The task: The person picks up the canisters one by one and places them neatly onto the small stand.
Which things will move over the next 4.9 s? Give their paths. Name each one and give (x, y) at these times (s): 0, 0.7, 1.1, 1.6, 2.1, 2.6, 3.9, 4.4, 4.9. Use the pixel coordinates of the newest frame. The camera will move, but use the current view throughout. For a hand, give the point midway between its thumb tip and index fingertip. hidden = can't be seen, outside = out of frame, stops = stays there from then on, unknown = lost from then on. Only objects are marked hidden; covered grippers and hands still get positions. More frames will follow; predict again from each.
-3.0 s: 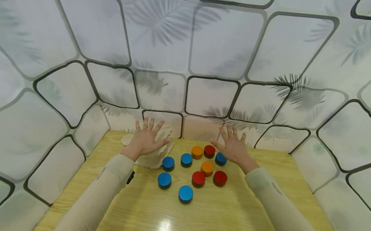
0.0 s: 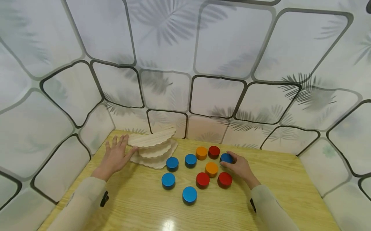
blue round canister: (226, 159) (227, 160) (226, 159) (220, 154) (213, 151) (207, 149) (181, 139) (171, 138) (164, 136)
right hand: (224, 156) (225, 158) (223, 158) (218, 153) (211, 150) (203, 147) (178, 139) (168, 137) (161, 136)

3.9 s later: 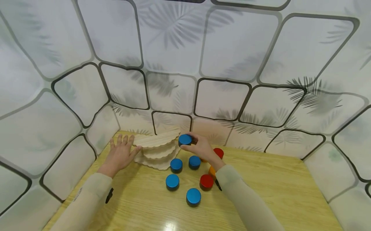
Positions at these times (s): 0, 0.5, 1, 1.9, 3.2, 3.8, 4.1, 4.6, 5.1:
blue round canister: (185, 141) (176, 139) (169, 137) (158, 136) (146, 134) (142, 134) stops
right hand: (183, 140) (173, 138) (166, 137) (155, 135) (144, 133) (141, 133) (140, 132) (144, 131) (159, 131)

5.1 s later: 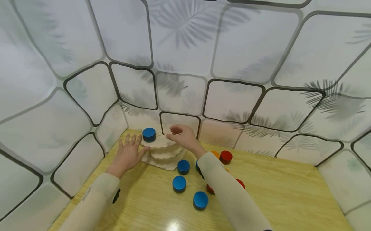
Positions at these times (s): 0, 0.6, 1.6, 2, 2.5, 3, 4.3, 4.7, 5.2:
right hand: (167, 132) (186, 137) (218, 151) (227, 160) (237, 173) (241, 180) (237, 184) stops

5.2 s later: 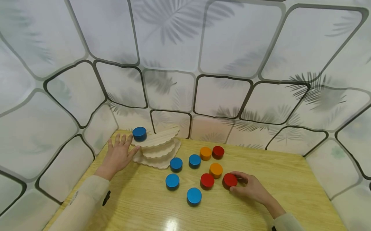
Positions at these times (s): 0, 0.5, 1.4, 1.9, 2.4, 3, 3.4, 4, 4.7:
red round canister: (230, 181) (230, 175) (214, 160) (200, 152) (188, 147) (177, 142) (171, 139) (161, 137) (158, 135)
right hand: (229, 179) (229, 172) (214, 159) (200, 151) (188, 146) (176, 142) (169, 139) (160, 136) (157, 135)

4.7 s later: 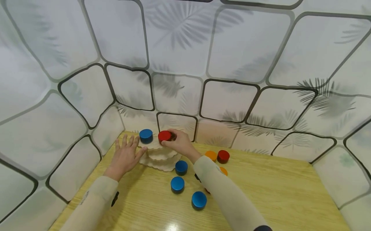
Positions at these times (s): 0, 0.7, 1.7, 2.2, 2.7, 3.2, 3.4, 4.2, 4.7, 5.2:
right hand: (163, 137) (160, 137) (158, 137) (161, 135) (173, 139) (190, 145) (197, 149) (216, 161) (218, 164) (219, 167)

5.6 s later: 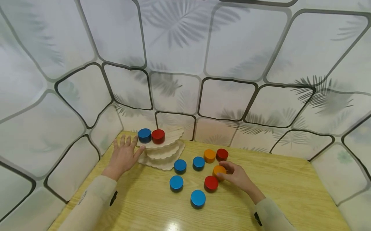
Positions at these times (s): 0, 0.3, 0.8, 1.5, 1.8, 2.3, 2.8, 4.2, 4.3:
orange round canister: (219, 173) (219, 172) (219, 172) (220, 172) (220, 171) (216, 162) (206, 155) (183, 139) (182, 138)
right hand: (218, 168) (218, 168) (218, 169) (218, 170) (219, 169) (215, 161) (205, 153) (182, 138) (181, 137)

